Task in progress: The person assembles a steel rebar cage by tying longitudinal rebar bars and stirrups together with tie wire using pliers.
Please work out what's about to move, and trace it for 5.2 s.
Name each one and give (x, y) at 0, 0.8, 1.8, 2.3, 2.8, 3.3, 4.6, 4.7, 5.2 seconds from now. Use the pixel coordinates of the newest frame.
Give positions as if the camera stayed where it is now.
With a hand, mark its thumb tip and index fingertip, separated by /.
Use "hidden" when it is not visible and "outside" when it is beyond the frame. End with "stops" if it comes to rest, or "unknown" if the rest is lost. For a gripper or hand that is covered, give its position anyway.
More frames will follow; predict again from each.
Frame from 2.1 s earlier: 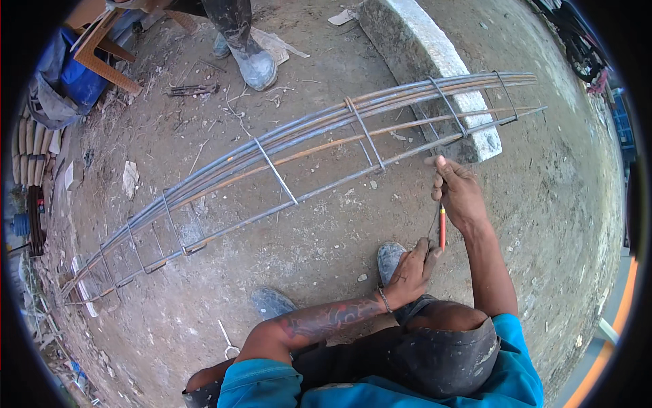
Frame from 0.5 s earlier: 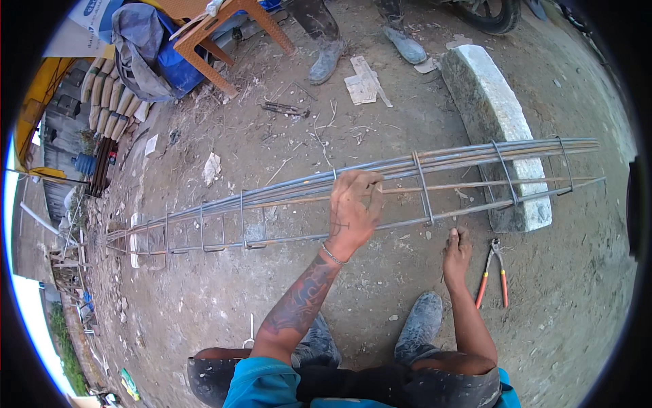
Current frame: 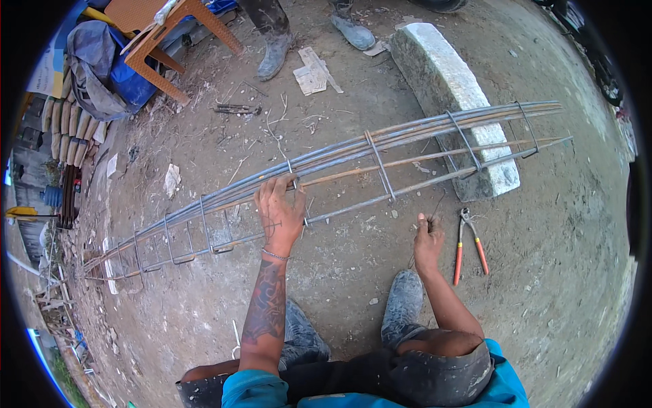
steel rebar cage: (316, 184) (315, 182) (275, 204) (319, 181) (320, 180) (289, 196) (252, 211) (252, 212) (244, 211)
short piece of tie wire: (434, 214) (430, 215) (439, 207) (445, 202) hidden hidden hidden hidden hidden
left hand: (295, 193)/(289, 181) (285, 194)/(279, 183) (293, 201)/(287, 190) (362, 209)/(356, 188) (384, 216)/(373, 194) (303, 214)/(293, 215) (309, 203)/(306, 206) (310, 204)/(307, 207) (318, 203)/(314, 207)
right hand: (418, 216)/(417, 223) (420, 212)/(422, 215) (435, 164)/(444, 150) (427, 204)/(435, 200) (392, 208)/(433, 171) (405, 195)/(444, 164) (325, 223)/(368, 186) stops

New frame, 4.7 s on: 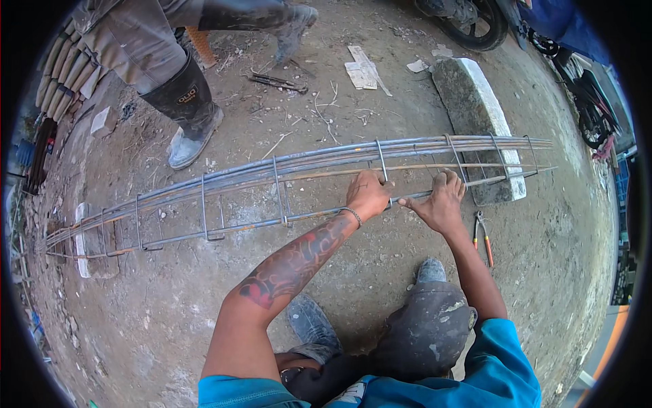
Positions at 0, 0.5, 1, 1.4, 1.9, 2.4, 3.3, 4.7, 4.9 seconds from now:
steel rebar cage: (331, 182) (320, 179) (297, 182) (297, 182) (286, 185) (286, 186) (267, 190) (207, 199) (204, 202)
short piece of tie wire: hidden hidden hidden hidden (366, 184) (368, 174) (344, 187) (248, 199) (240, 206)
left hand: (391, 184)/(380, 188) (398, 184)/(387, 188) (400, 183)/(388, 183) (391, 185)/(379, 186) (289, 202)/(279, 209) (301, 200)/(292, 210) (284, 200)/(279, 203) (225, 233)/(216, 223) (201, 242)/(185, 234)
right hand: (400, 205)/(438, 178) (403, 206)/(440, 179) (404, 203)/(439, 177) (400, 202)/(436, 174) (319, 254)/(356, 209) (313, 225)/(362, 192) (308, 228)/(350, 199) (229, 229)/(266, 203) (220, 240)/(257, 211)

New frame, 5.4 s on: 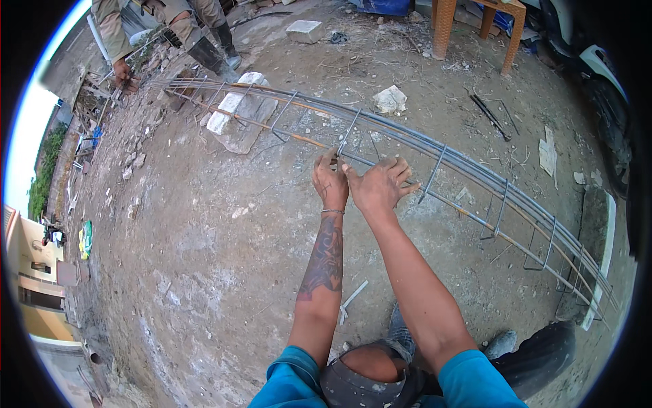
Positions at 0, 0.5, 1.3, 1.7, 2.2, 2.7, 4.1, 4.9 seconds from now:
steel rebar cage: (418, 165) (420, 165) (415, 161) (424, 170) (419, 174) (565, 242) (551, 247) (553, 247)
short piece of tie wire: (375, 150) (382, 150) (378, 193) (413, 258) (427, 287) (552, 309) (561, 291) (560, 290)
left hand: (341, 162)/(334, 150) (349, 163)/(345, 151) (288, 134)/(275, 127) (279, 128)/(274, 125) (282, 131)/(274, 126) (544, 321)/(556, 300) (568, 284)/(570, 280) (559, 295)/(564, 289)
right hand: (346, 169)/(395, 161) (357, 164)/(400, 163) (357, 215)/(385, 206) (403, 278)/(420, 268) (430, 305)/(444, 294) (552, 316)/(538, 336) (557, 287)/(553, 287) (562, 284)/(557, 284)

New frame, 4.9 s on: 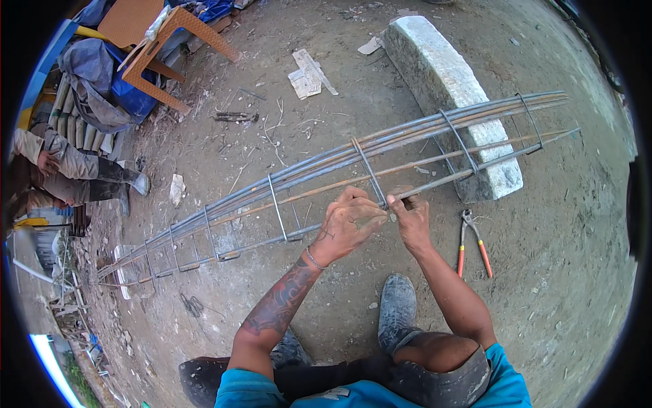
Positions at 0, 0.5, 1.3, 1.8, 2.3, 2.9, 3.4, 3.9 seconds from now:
left hand: (379, 222)/(381, 210) (378, 217)/(374, 210) (378, 217)/(374, 209) (372, 217)/(358, 210) (374, 203)/(372, 212) (373, 201)/(372, 207) (373, 200)/(371, 200) (383, 217)/(383, 207)
right hand: (388, 197)/(388, 198) (397, 203)/(395, 202) (382, 202)/(386, 192) (377, 208)/(387, 192) (394, 207)/(396, 199) (379, 201)/(387, 198) (383, 209)/(388, 208) (388, 213)/(389, 209)

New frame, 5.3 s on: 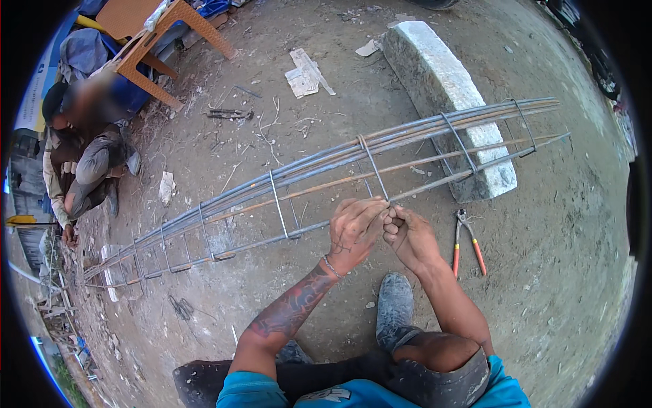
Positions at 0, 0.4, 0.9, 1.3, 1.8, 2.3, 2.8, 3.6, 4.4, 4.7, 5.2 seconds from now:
orange-handled pliers: (466, 241) (466, 241) (469, 245) (459, 245) (445, 248) (439, 248) (442, 243) (428, 241) (448, 218) (448, 217) (427, 237)
steel rebar cage: (316, 188) (316, 188) (316, 188) (316, 188) (316, 188) (316, 188) (316, 188) (316, 188) (306, 194) (309, 193) (301, 194)
short piece of tie wire: (389, 207) (376, 213) (385, 232) (385, 232) (385, 232) (398, 218) (398, 215) (400, 205) (400, 198) (404, 196) (395, 201)
left hand: (381, 216)/(384, 207) (366, 251)/(380, 224) (383, 228)/(374, 204) (383, 226)/(374, 201) (391, 234)/(375, 218) (394, 240)/(391, 224) (397, 242)/(396, 226) (426, 201)/(433, 222) (385, 166)/(359, 133) (391, 172)/(369, 133) (434, 204)/(436, 222)
right hand: (398, 206)/(389, 214) (386, 209)/(393, 217) (468, 245)/(484, 238) (457, 261)/(465, 259) (440, 270)/(443, 268) (445, 281)/(444, 263) (456, 279)/(453, 260) (442, 281)/(455, 263) (482, 241)/(487, 230) (479, 235)/(483, 221) (447, 284)/(464, 265)

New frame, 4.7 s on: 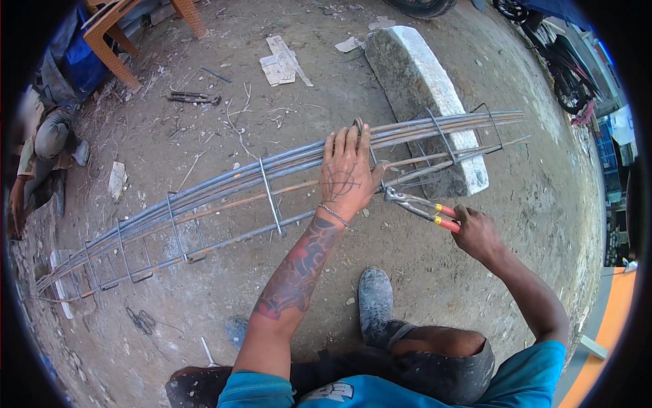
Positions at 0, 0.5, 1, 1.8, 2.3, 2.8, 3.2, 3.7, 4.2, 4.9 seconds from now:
orange-handled pliers: (428, 211) (414, 231) (392, 235) (399, 240) (404, 234) (403, 246) (404, 242) (402, 240) (405, 244) (408, 232)
left hand: (381, 167)/(366, 127) (424, 199)/(423, 216) (391, 219)/(401, 237) (390, 203)/(403, 218) (407, 207)/(410, 226) (387, 201)/(404, 217) (397, 198)/(410, 214) (394, 211)/(409, 218) (385, 205)/(409, 216) (404, 208)/(417, 214)
right hand: (458, 228)/(461, 215) (435, 273)/(449, 255) (379, 278)/(385, 283) (399, 278)/(408, 269) (398, 283)/(414, 261) (400, 284)/(413, 267) (400, 286)/(419, 267) (404, 275)/(412, 266) (409, 264)/(397, 267) (409, 275)/(425, 257)

